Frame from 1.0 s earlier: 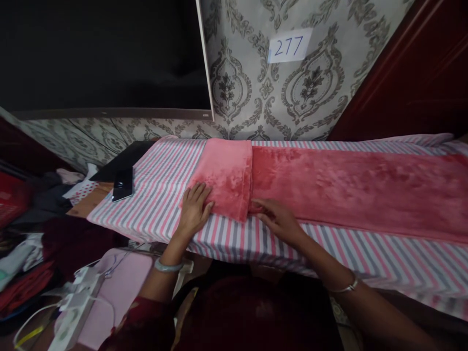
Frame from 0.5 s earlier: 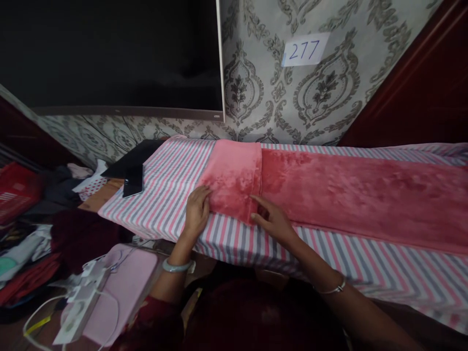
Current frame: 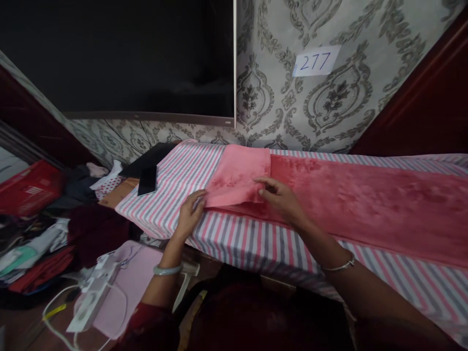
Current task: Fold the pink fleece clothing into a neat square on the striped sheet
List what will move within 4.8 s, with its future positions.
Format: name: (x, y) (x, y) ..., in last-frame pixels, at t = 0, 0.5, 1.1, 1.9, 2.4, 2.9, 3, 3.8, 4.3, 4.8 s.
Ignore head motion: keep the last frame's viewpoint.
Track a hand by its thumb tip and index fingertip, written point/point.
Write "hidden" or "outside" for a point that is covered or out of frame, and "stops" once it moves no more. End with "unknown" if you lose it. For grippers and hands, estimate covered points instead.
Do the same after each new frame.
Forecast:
pink fleece clothing: (325, 195) (324, 194) (327, 195) (329, 197) (338, 197) (338, 197) (338, 197) (338, 197) (334, 197) (342, 196)
left hand: (205, 200)/(206, 193) (209, 197)/(210, 195) (204, 201)/(209, 198) (207, 202)/(211, 199) (220, 189)/(222, 177) (235, 199)/(236, 184) (234, 197)/(236, 183) (260, 149)/(258, 149) (262, 152)/(258, 153) (267, 139)/(264, 142)
right hand: (260, 191)/(252, 181) (260, 182)/(250, 173) (264, 209)/(254, 202) (268, 211)/(261, 213) (251, 191)/(249, 178) (245, 198)/(250, 181) (244, 198)/(249, 181) (247, 202)/(247, 185) (248, 212)/(248, 202) (255, 204)/(255, 202)

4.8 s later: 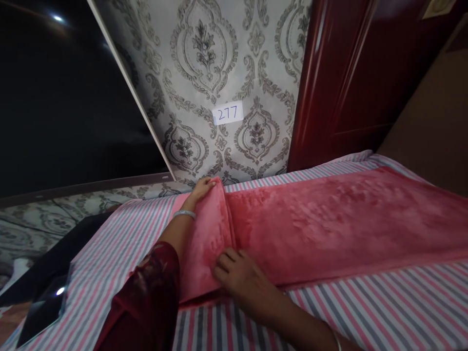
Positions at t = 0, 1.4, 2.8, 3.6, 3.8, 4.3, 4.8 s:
left hand: (216, 185)/(214, 189) (227, 303)/(226, 279) (234, 296)/(239, 278) (211, 226)/(213, 212) (218, 206)/(219, 197) (231, 205)/(231, 196) (203, 205)/(198, 197)
right hand: (217, 283)/(216, 280) (234, 288)/(227, 271) (239, 263)/(235, 267) (229, 274)/(218, 261) (230, 274)/(218, 263) stops

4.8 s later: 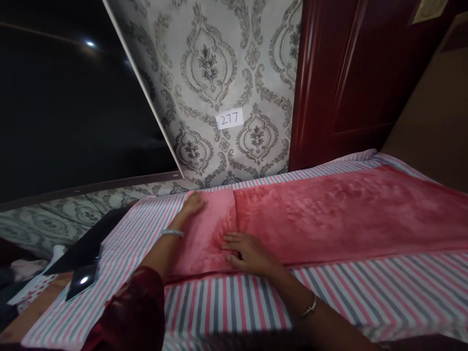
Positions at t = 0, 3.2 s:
pink fleece clothing: (298, 221) (254, 217)
left hand: (207, 200)/(203, 193) (234, 209)/(229, 200)
right hand: (227, 258)/(218, 249) (451, 169)/(449, 174)

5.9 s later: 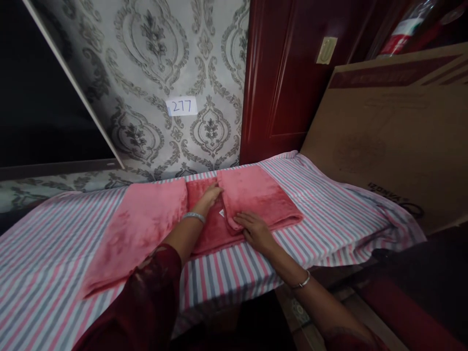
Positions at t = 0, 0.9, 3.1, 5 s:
left hand: (227, 190)/(227, 185) (224, 205)/(224, 200) unknown
right hand: (246, 229)/(232, 219) (254, 206)/(253, 208) (244, 227)/(232, 218) (238, 218)/(235, 204)

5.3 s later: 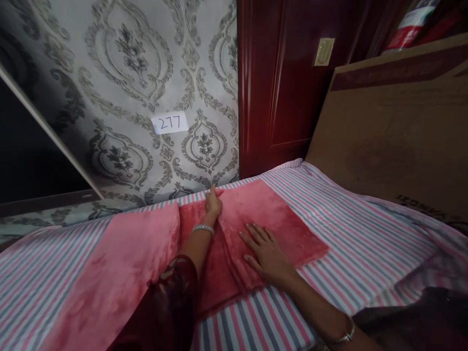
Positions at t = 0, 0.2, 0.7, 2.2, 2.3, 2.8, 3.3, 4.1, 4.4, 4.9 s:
pink fleece clothing: (208, 249) (209, 255) (210, 254) (209, 253) (208, 253) (209, 254) (209, 252) (203, 262) (202, 265) (199, 265)
right hand: (245, 256)/(238, 233) (247, 256)/(239, 234) (247, 255)/(240, 236) (178, 233)/(177, 223) (178, 231)/(178, 221) (175, 233)/(180, 214) (170, 230)/(173, 218) (177, 267)/(177, 250) (170, 314)/(159, 302) (147, 329)/(130, 319)

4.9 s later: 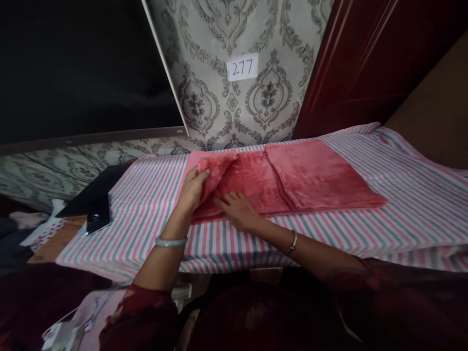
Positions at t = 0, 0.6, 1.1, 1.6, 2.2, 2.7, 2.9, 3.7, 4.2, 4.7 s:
left hand: (212, 172)/(212, 169) (219, 180)/(218, 182) (229, 206)/(237, 199) (226, 211)/(236, 199) (237, 209)/(248, 199) (244, 208)/(251, 198) (246, 208)/(252, 197) (223, 211)/(225, 198) (215, 207)/(218, 195) (210, 201)/(206, 186)
right hand: (225, 208)/(214, 202) (213, 222)/(208, 217) (239, 168)/(239, 165) (230, 161)/(229, 152) (246, 161)/(242, 152) (247, 160)/(244, 153) (242, 163)/(243, 151) (262, 207)/(250, 196) (260, 202)/(252, 189) (233, 204)/(235, 185)

